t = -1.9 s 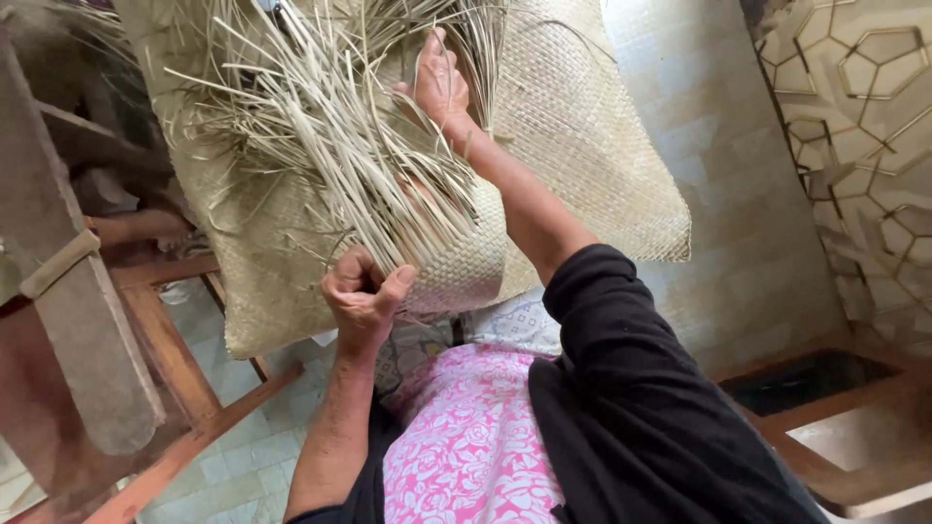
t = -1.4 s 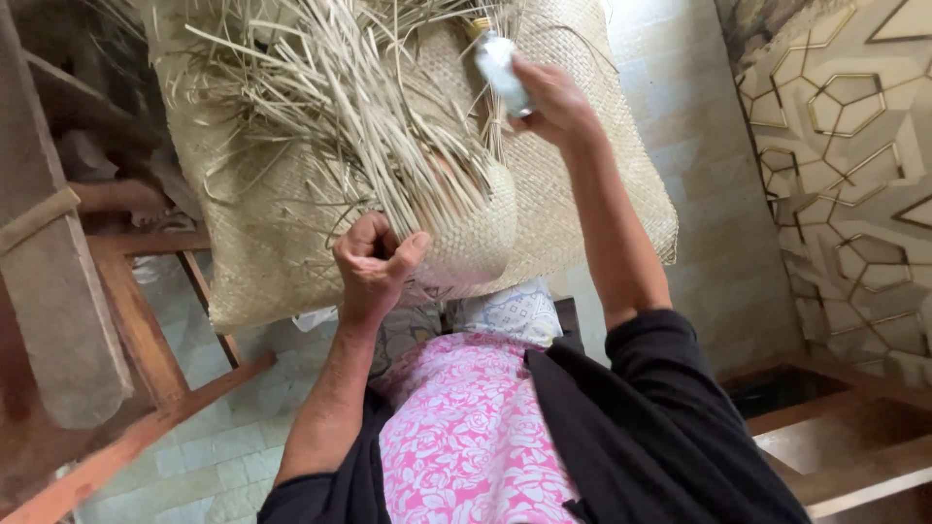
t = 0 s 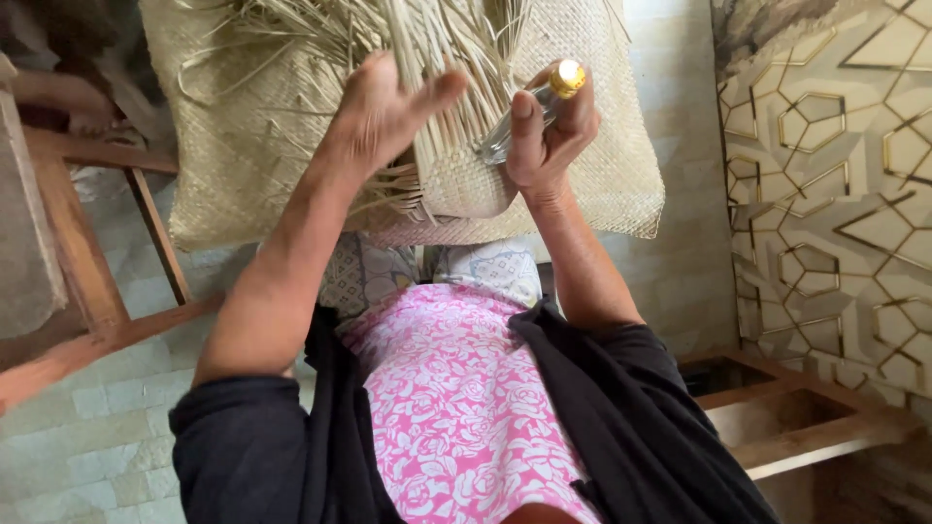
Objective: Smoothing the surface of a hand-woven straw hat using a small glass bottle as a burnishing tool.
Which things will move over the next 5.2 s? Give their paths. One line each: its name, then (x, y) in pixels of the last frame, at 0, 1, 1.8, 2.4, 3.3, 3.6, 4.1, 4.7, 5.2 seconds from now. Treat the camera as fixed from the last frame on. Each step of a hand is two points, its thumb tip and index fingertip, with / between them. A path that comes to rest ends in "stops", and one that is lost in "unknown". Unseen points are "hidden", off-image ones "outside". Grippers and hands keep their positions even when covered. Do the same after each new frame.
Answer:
small glass bottle with gold cap: (524, 115) (507, 142) (519, 204) (506, 160) (494, 227) (495, 190) (491, 186) (519, 210) (526, 193)
left hand: (456, 83)/(414, 107) (438, 48)/(404, 53) (445, 50)/(416, 57) (433, 48)/(434, 61) unknown
right hand: (527, 93)/(532, 96) (527, 126)/(514, 126) (533, 214)/(528, 201) (526, 151)/(530, 142) (494, 230)/(498, 199) (506, 184)/(505, 173) (506, 184)/(506, 171) (530, 210)/(527, 186) (542, 177)/(533, 165)

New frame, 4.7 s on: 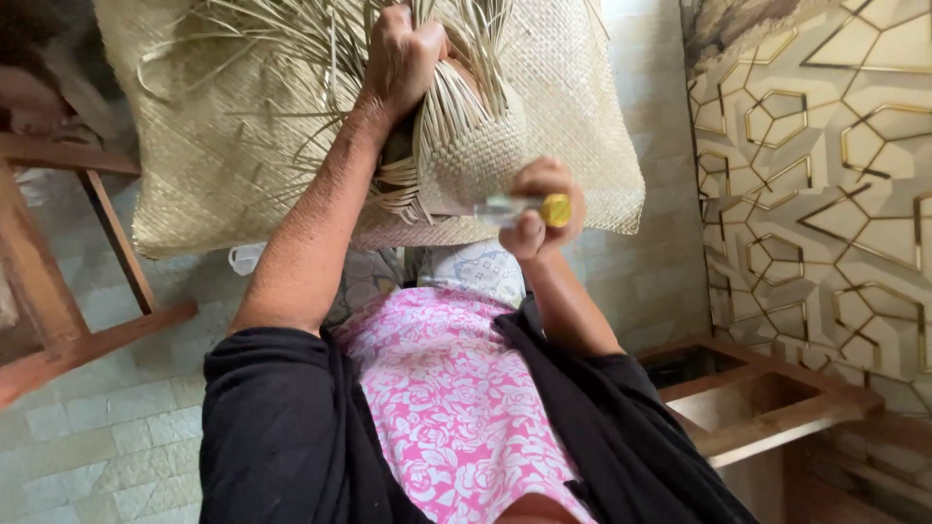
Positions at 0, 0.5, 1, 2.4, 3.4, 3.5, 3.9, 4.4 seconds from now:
small glass bottle with gold cap: (520, 210) (526, 192) (525, 182) (527, 109) (542, 114) (557, 162) (550, 116) (555, 117)
right hand: (531, 210)/(525, 185) (541, 176)/(530, 163) (527, 170)/(530, 160) (552, 85)/(529, 83) (573, 87)/(547, 85) (585, 135)/(556, 136) (579, 92)/(551, 92) (578, 80)/(556, 88)

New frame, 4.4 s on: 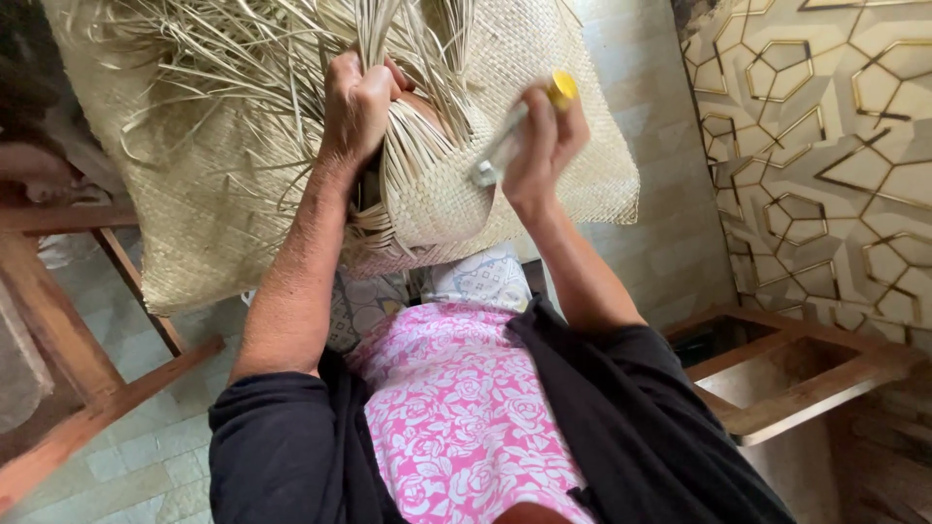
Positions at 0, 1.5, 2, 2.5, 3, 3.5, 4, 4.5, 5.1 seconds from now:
small glass bottle with gold cap: (517, 134) (521, 133) (514, 135) (517, 132) (521, 140) (509, 145) (517, 173) (502, 224) (471, 234)
partly woven straw hat: (425, 169) (425, 165) (426, 169) (430, 167) (430, 167) (427, 168) (430, 170) (432, 166) (441, 148)
left hand: (388, 81)/(396, 92) (389, 79)/(397, 91) (386, 77)/(393, 89) (390, 77)/(401, 86) (390, 79)/(403, 88) (391, 77)/(403, 88) (394, 76)/(406, 87) (392, 72)/(404, 89) (402, 56)/(395, 75)
right hand: (534, 95)/(514, 104) (541, 93)/(524, 108) (532, 95)/(516, 109) (535, 96)/(517, 105) (542, 104)/(517, 110) (531, 108)/(511, 114) (535, 146)/(514, 146) (507, 227)/(502, 203) (480, 251)/(478, 207)

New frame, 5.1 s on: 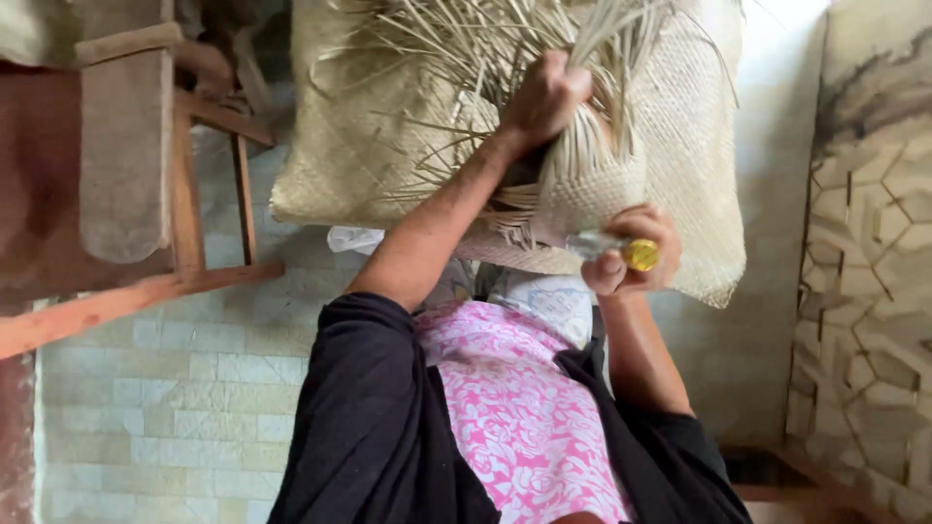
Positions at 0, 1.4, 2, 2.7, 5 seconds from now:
small glass bottle with gold cap: (604, 247) (598, 255) (592, 249) (599, 156) (634, 232)
partly woven straw hat: (580, 172) (583, 176) (580, 176) (554, 171) (563, 184)
left hand: (583, 82)/(570, 96) (582, 80)/(568, 90) (582, 81)/(569, 86) (574, 77)/(575, 99) (561, 81)/(562, 97)
right hand: (614, 262)/(615, 228) (615, 262)/(615, 241) (607, 254)/(605, 230) (616, 160)/(639, 142) (666, 226)/(640, 214)

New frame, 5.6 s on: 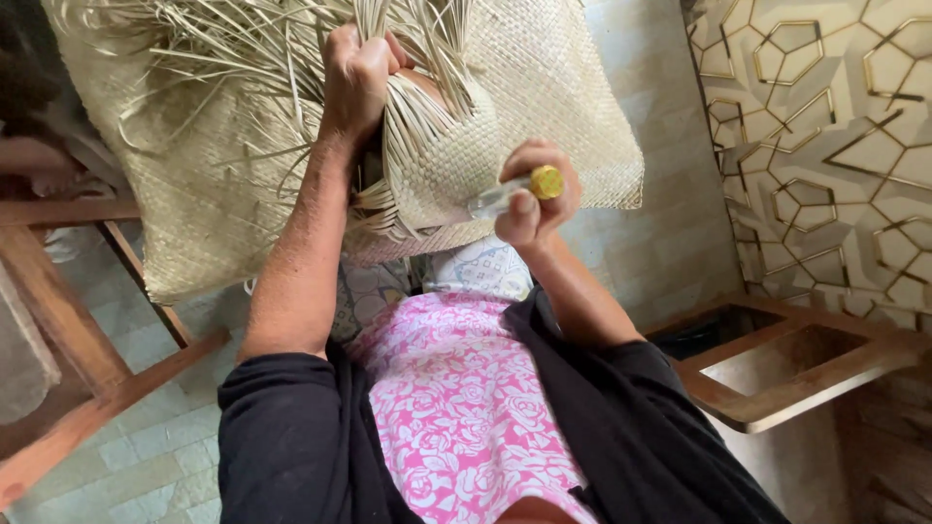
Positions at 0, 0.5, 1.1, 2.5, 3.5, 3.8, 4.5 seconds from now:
small glass bottle with gold cap: (508, 195) (512, 184) (510, 131) (515, 93) (473, 128) (490, 216) (445, 188)
right hand: (524, 198)/(511, 178) (530, 185)/(511, 166) (531, 100)/(508, 97) (537, 50)/(519, 65) (481, 87)/(468, 86) (493, 226)/(488, 194) (440, 190)/(444, 163)

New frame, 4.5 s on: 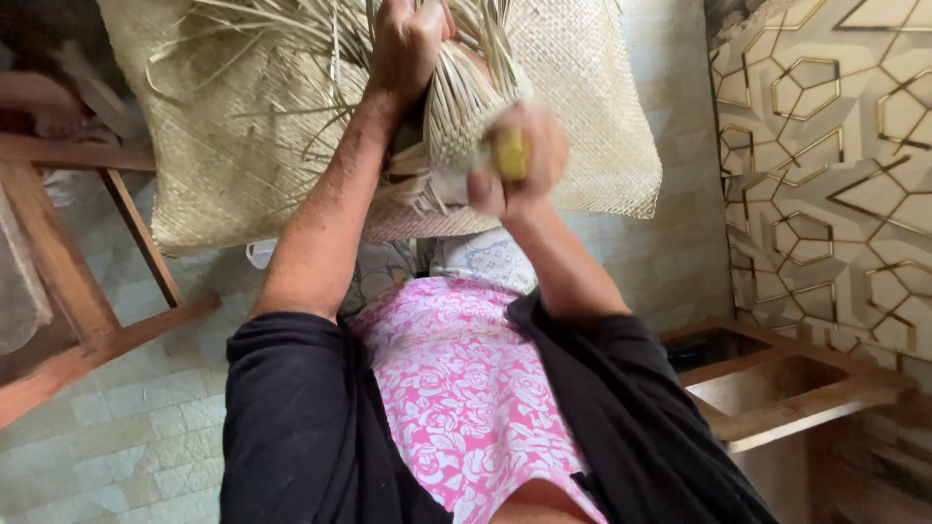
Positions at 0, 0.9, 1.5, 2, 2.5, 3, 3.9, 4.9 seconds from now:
small glass bottle with gold cap: (488, 164) (507, 206) (503, 139) (521, 122) (531, 108) (544, 91) (566, 177) (556, 194)
left hand: (439, 24)/(444, 42) (438, 29)/(441, 47) (435, 28)/(441, 44) (433, 21)/(448, 50) (430, 25)/(448, 49) (432, 27)/(444, 49) (415, 57)/(383, 79) (364, 165)/(401, 128)
right hand: (484, 165)/(487, 141) (502, 220)/(502, 183) (515, 126)/(533, 101) (533, 96)/(532, 87) (546, 81)/(533, 76) (564, 55)/(546, 52) (593, 121)/(558, 118) (565, 143)/(539, 158)

